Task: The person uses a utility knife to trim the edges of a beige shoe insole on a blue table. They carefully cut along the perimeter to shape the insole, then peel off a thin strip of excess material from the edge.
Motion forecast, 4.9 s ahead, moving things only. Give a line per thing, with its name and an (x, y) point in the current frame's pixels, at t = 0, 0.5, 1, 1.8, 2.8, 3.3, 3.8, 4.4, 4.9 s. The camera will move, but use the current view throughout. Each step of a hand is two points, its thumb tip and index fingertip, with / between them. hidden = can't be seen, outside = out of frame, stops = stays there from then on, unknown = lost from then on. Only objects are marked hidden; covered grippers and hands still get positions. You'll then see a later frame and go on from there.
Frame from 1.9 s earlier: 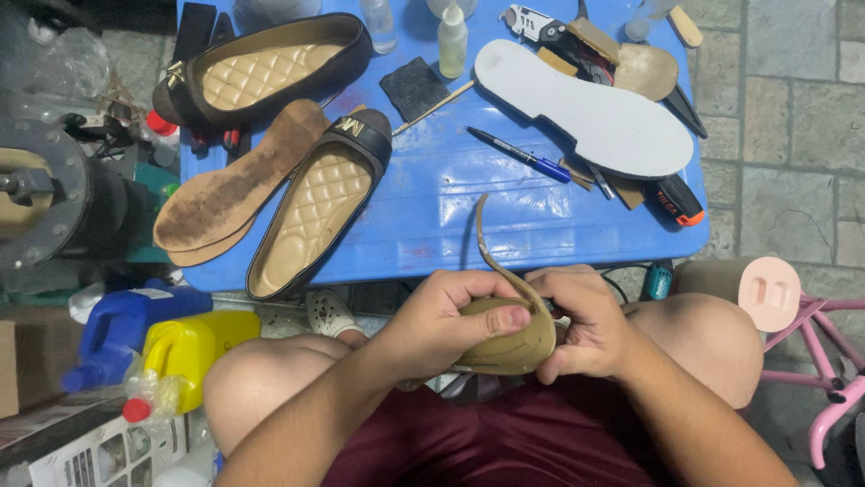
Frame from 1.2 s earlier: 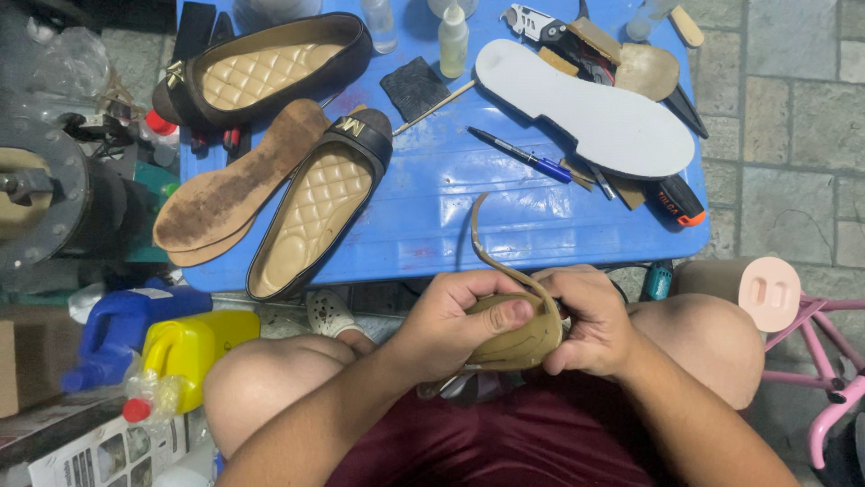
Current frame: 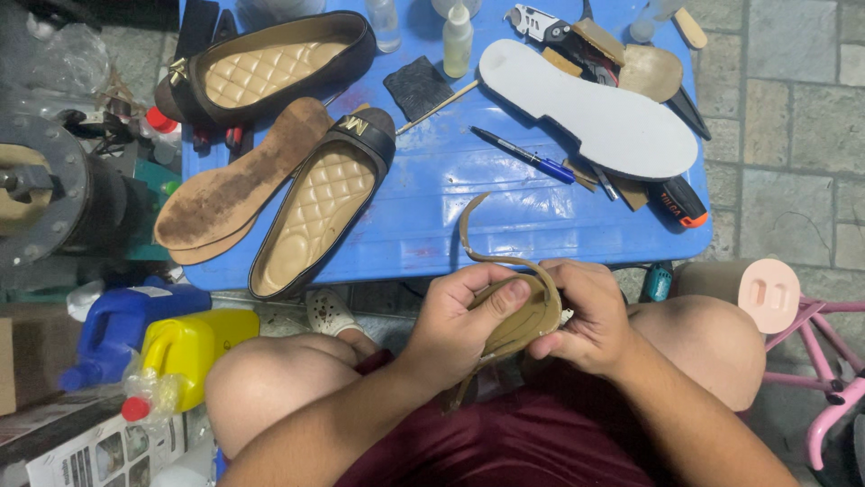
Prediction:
beige shoe insole: (515, 327) (514, 325) (512, 327) (506, 318) (493, 309) (493, 309) (493, 309) (483, 317) (507, 317)
thin beige strip of excess material: (480, 257) (477, 257) (483, 255) (482, 231) (453, 244) (453, 248) (452, 250) (461, 232) (467, 232)
left hand: (519, 288)/(535, 288) (514, 286)/(528, 285) (516, 289)/(523, 293) (510, 280)/(518, 278) (496, 265)/(508, 271) (492, 265)/(507, 272) (491, 265)/(508, 269) (505, 265)/(510, 258) (507, 247)/(513, 250)
right hand: (533, 356)/(535, 296) (531, 350)/(533, 294) (558, 293)/(544, 285) (548, 277)/(536, 271) (491, 335)/(511, 272) (489, 327)/(507, 275) (491, 324)/(507, 279) (526, 324)/(516, 272) (539, 307)/(520, 257)

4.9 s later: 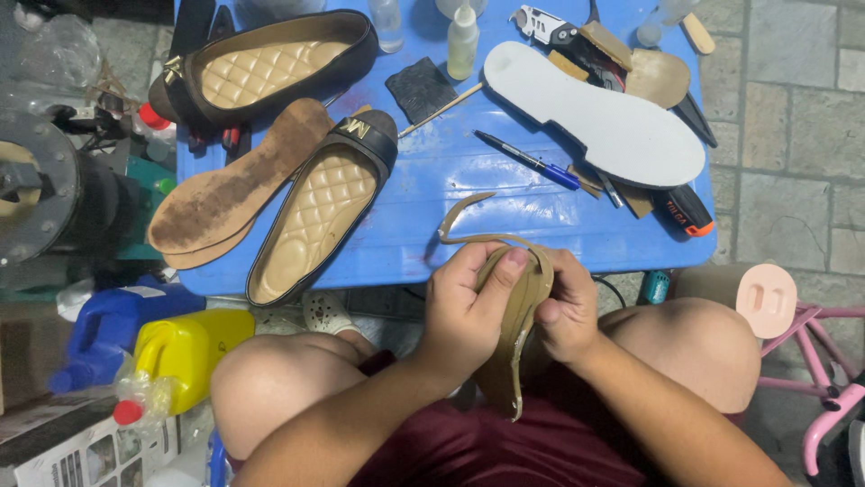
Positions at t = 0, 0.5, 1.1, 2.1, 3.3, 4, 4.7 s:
beige shoe insole: (514, 325) (514, 324) (508, 317) (502, 306) (495, 302) (488, 302) (487, 303)
thin beige strip of excess material: (476, 238) (476, 240) (481, 223) (496, 198) (488, 203) (478, 208) (472, 207)
left hand: (517, 255)/(521, 258) (515, 256)/(518, 257) (503, 243)/(510, 245) (510, 216)/(515, 221) (499, 218)/(503, 226) (487, 217)/(489, 223) (486, 215)/(490, 221)
right hand: (546, 315)/(526, 262) (541, 313)/(529, 266) (546, 304)/(530, 253) (541, 259)/(519, 250) (522, 276)/(508, 264) (512, 282)/(494, 263) (508, 288)/(494, 274)

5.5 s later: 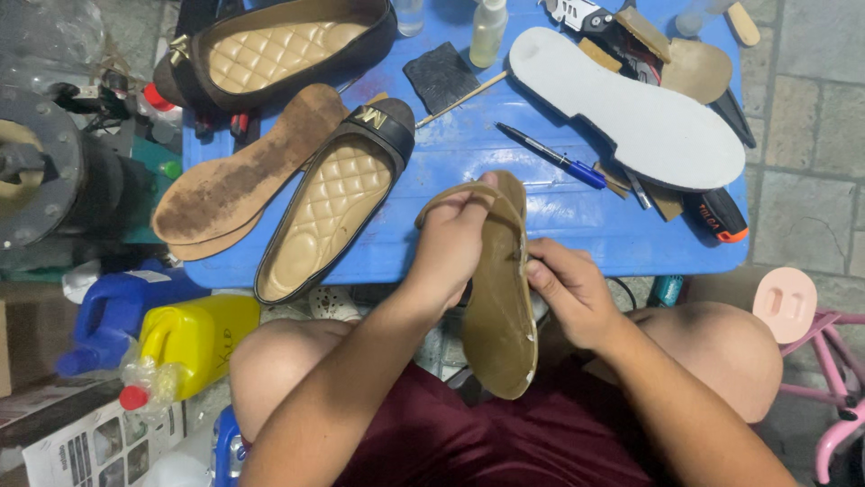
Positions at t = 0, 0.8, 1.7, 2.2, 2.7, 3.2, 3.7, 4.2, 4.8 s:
beige shoe insole: (499, 284) (503, 255) (472, 259) (455, 281) (458, 233) (473, 249) (478, 245) (484, 247) (486, 247)
slim black utility knife with red end: hidden (568, 223) (543, 232) (596, 225) (532, 249) (514, 263) hidden hidden hidden
thin beige strip of excess material: (466, 189) (487, 133) (507, 186) (596, 117) (580, 185) (578, 195) (575, 192) (575, 209) (576, 211)
left hand: (486, 188)/(503, 202) (505, 209)/(502, 214) (486, 219)/(487, 204) (473, 237)/(458, 160) (469, 204)/(462, 161) (482, 213)/(484, 195) (480, 199)/(477, 199) (488, 205)/(483, 206) (491, 203)/(485, 203)
right hand: (530, 266)/(511, 254) (547, 228)/(541, 218) (539, 215)/(532, 209) (592, 200)/(601, 176) (545, 238)/(520, 215) (532, 221)/(509, 228) (519, 243)/(491, 238) (522, 256)/(497, 244) (518, 265)/(498, 249)

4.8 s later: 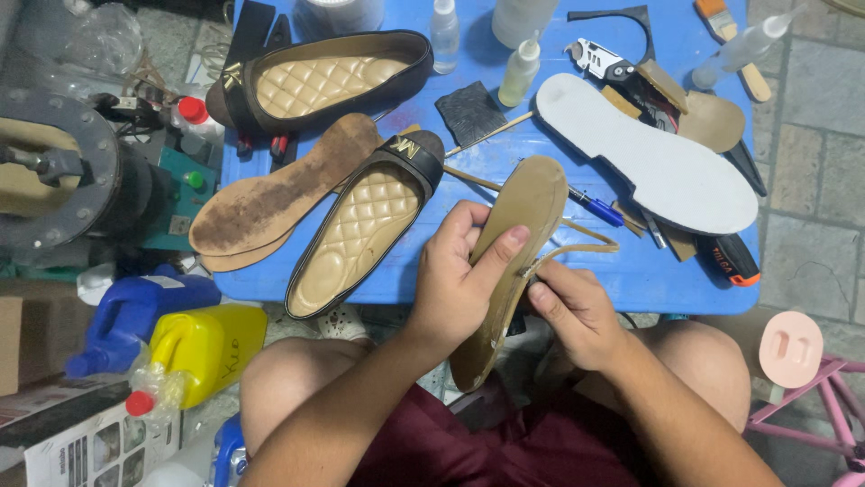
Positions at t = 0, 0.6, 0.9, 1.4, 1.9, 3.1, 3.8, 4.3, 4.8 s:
beige shoe insole: (508, 273) (508, 271) (507, 271) (507, 270) (496, 267) (509, 254) (510, 254) (507, 251) (482, 247)
thin beige strip of excess material: (599, 243) (594, 252) (594, 252) (591, 254) (575, 242) (579, 230) (581, 234) (587, 237) (562, 214)
left hand: (517, 231)/(509, 230) (518, 228)/(508, 231) (520, 226)/(508, 229) (520, 222)/(509, 225) (505, 205)/(501, 211) (520, 235)/(511, 225) (523, 235)/(513, 226) (519, 229)/(511, 219) (485, 215)/(477, 201)
right hand: (536, 291)/(516, 274) (529, 300)/(509, 281) (528, 303)/(507, 288) (525, 311)/(506, 299) (532, 293)/(514, 287) (552, 275)/(524, 260) (553, 287)/(522, 277) (553, 290)/(525, 279) (620, 231)/(601, 206)

